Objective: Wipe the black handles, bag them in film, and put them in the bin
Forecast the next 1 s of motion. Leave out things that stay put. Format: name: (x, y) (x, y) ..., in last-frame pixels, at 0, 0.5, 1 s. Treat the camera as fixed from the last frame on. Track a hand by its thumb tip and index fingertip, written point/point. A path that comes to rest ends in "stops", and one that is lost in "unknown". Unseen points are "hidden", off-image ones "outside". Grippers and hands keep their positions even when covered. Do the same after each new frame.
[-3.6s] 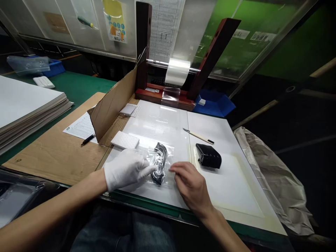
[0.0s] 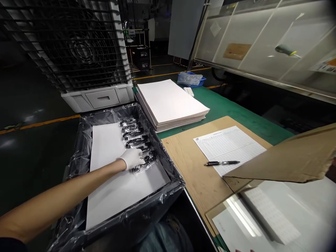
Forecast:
left hand: (148, 157)/(145, 153) (149, 166)/(149, 153) outside

